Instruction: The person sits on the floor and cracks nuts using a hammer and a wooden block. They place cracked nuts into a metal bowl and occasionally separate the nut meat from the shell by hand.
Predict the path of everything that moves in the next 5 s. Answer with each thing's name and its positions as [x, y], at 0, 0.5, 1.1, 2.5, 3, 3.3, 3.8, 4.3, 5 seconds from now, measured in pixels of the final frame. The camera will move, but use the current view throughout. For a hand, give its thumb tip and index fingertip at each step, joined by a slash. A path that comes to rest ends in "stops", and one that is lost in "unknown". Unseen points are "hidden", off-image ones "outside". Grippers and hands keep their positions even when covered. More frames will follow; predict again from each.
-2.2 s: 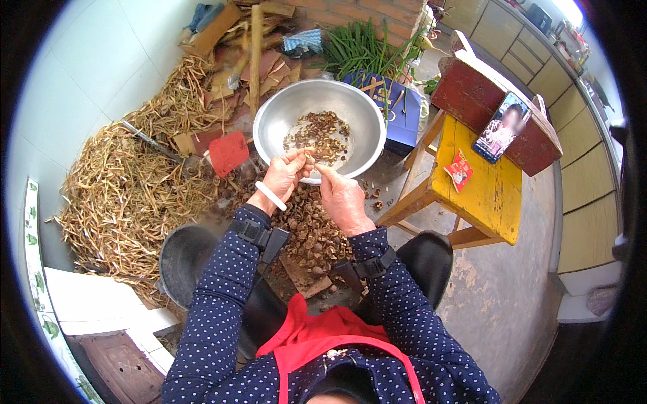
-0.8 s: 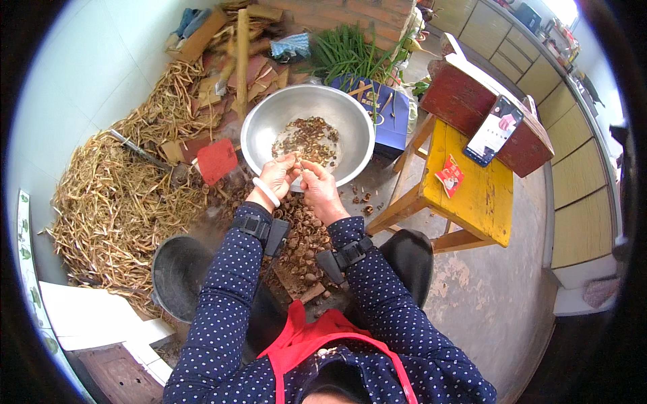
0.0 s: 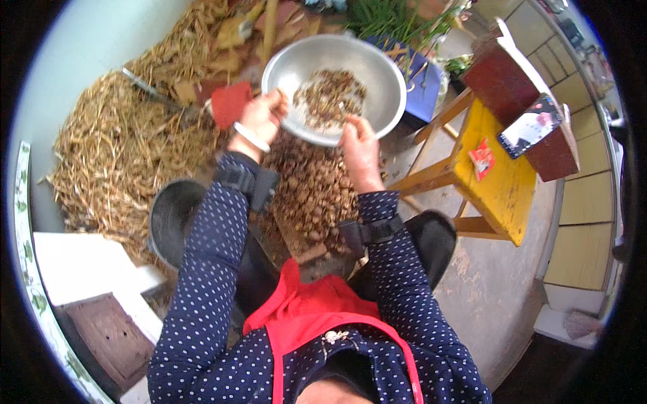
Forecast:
thin metal nut pick: [344, 113] [351, 141] [349, 156] [307, 171] [291, 168] [296, 171] [293, 174] [296, 175] [318, 162]
cracked walnut: hidden hidden [285, 176] [299, 189] [286, 185] [296, 187] [297, 190] stops
left hand: [274, 93]/[281, 93] [276, 161]/[274, 155] [295, 182]/[289, 168] [284, 189]/[293, 177] [288, 194]/[294, 188] [287, 193]/[291, 179] [295, 195]/[295, 185] [299, 197]/[300, 187] [286, 188]/[295, 182]
right hand: [347, 127]/[344, 119] [355, 156]/[350, 149] [355, 172]/[351, 168] [314, 187]/[311, 182] [300, 185]/[296, 177] [299, 196]/[297, 182] [301, 197]/[296, 186] [305, 193]/[303, 187] [320, 180]/[311, 183]

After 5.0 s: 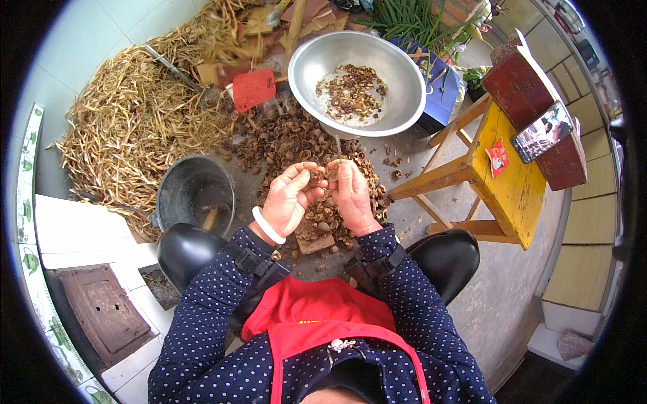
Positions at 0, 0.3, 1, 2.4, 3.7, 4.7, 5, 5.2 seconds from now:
thin metal nut pick: [339, 147] [325, 154] [325, 155] [325, 154] [315, 161] [316, 160] [380, 132] [394, 132]
cracked walnut: [317, 177] [320, 176] [319, 173] [316, 176] [316, 176] [321, 177] [305, 152] [314, 101]
left hand: [306, 170]/[315, 165] [310, 173]/[320, 164] [304, 171]/[309, 168] [301, 168]/[307, 164] [315, 180]/[315, 176] [320, 174]/[321, 182] [308, 139]/[312, 143] [315, 85]/[323, 92]
right hand: [340, 166]/[330, 169] [332, 170]/[331, 154] [323, 179]/[320, 166] [331, 174]/[323, 170] [321, 177]/[316, 184] [326, 177]/[320, 169] [381, 151]/[372, 145] [394, 149]/[384, 143]

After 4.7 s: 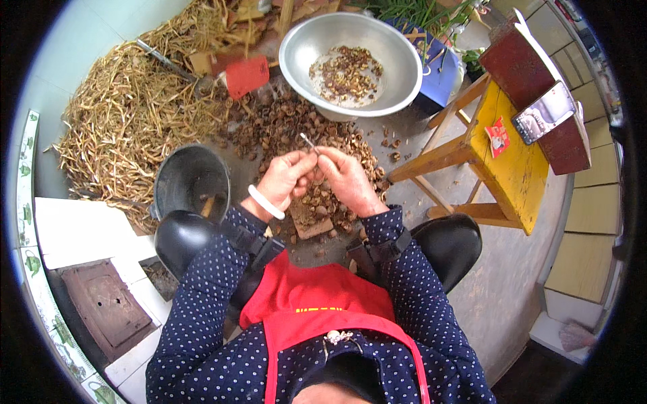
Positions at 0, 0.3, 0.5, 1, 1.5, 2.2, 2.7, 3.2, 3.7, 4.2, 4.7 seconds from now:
thin metal nut pick: [308, 142] [373, 112] [388, 111] [373, 119] [361, 125] [312, 129] [320, 133] [322, 135] [311, 136] stops
cracked walnut: [314, 160] [298, 135] [305, 83] hidden hidden hidden hidden hidden hidden hidden hidden
left hand: [313, 156]/[314, 165] [300, 121]/[305, 125] [305, 66]/[314, 74] [326, 184]/[320, 170] [322, 163]/[321, 160] [308, 158]/[307, 144] [310, 161]/[309, 155] [313, 163]/[313, 156] [307, 163]/[308, 155] [301, 154]/[310, 151] [305, 156]/[312, 152]
right hand: [319, 159]/[313, 151] [374, 130]/[366, 125] [388, 129]/[378, 122] [379, 133]/[369, 127] [358, 136]/[352, 141] [320, 151]/[310, 149] [325, 153]/[313, 155] [326, 156]/[314, 158] [317, 158]/[307, 154] [311, 166]/[312, 145] [312, 164]/[313, 152]

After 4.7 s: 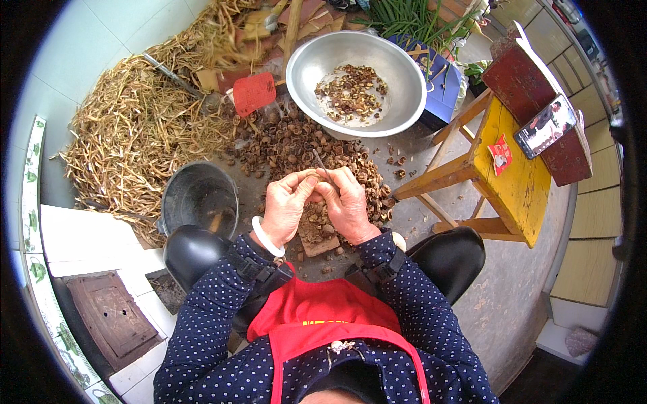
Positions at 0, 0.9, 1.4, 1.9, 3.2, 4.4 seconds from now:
thin metal nut pick: [320, 162] [320, 159] [313, 177] [319, 181] [311, 188] [326, 159]
cracked walnut: [320, 178] [312, 171] [301, 168] [311, 175] [301, 179] [326, 176]
left hand: [313, 177]/[320, 173] [303, 170]/[309, 164] [295, 164]/[302, 151] [307, 174]/[313, 163] [288, 164]/[302, 168] [324, 178]/[329, 178]
right hand: [320, 185]/[320, 173] [326, 176]/[320, 169] [329, 188]/[325, 178] [332, 194]/[328, 188] [315, 200]/[319, 199] [333, 176]/[331, 171]

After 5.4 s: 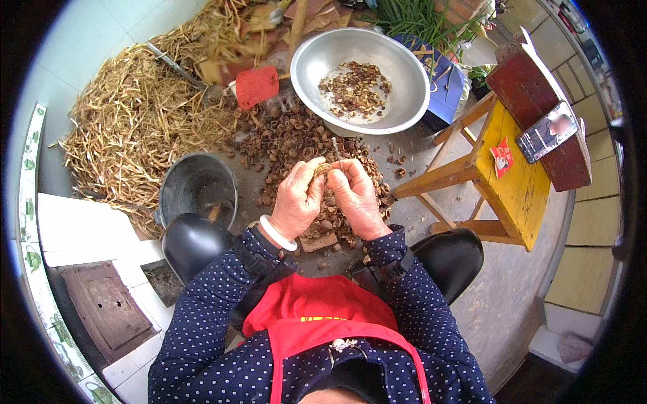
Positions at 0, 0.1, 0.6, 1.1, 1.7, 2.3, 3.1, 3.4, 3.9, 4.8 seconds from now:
thin metal nut pick: [336, 150] [336, 151] [340, 150] [342, 151] [340, 151] [338, 150] [327, 153] [316, 167] [323, 168] hidden
cracked walnut: [323, 169] [326, 172] [328, 174] [331, 176] [323, 172] [327, 175] [315, 167] [309, 162] [313, 162] [314, 171]
left hand: [322, 177]/[324, 160] [323, 179]/[326, 160] [324, 183]/[325, 159] [326, 185]/[331, 164] [322, 175]/[330, 173] [326, 175]/[331, 183] [310, 160]/[317, 162] [302, 153]/[310, 150] [304, 158]/[316, 155] [298, 160]/[311, 158]
right hand: [332, 172]/[330, 169] [328, 176]/[329, 171] [333, 175]/[332, 170] [335, 183]/[335, 171] [336, 170]/[335, 173] [333, 170]/[328, 175] [329, 174]/[326, 171] [330, 184]/[327, 175] [336, 184]/[333, 175] [326, 192]/[328, 189]

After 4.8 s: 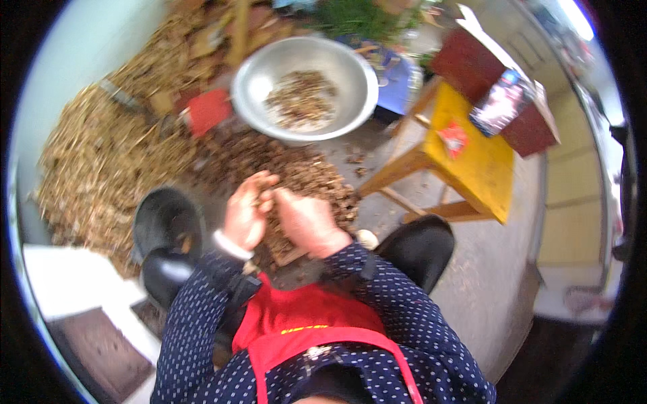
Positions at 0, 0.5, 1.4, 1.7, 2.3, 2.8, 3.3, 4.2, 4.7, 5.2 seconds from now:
thin metal nut pick: hidden hidden hidden hidden [274, 184] [275, 185] [268, 186] [292, 165] [299, 159] [316, 146]
cracked walnut: [269, 187] [266, 191] [264, 189] [263, 186] [261, 184] [260, 180] [261, 186] [221, 182] [247, 184] [244, 114]
left hand: [251, 179]/[264, 174] [251, 180]/[258, 175] [247, 177]/[258, 174] [250, 176]/[262, 174] [252, 175]/[265, 174] [253, 175]/[268, 176] [253, 175]/[265, 178] [204, 165]/[222, 164] [243, 166]/[255, 158] [238, 95]/[253, 100]
right hand: [283, 205]/[285, 201] [280, 207]/[282, 202] [280, 206]/[281, 198] [285, 201]/[280, 194] [287, 196]/[278, 185] [288, 197]/[279, 187] [293, 198]/[276, 186] [307, 177]/[307, 175] [312, 172]/[312, 171] [326, 160]/[329, 160]

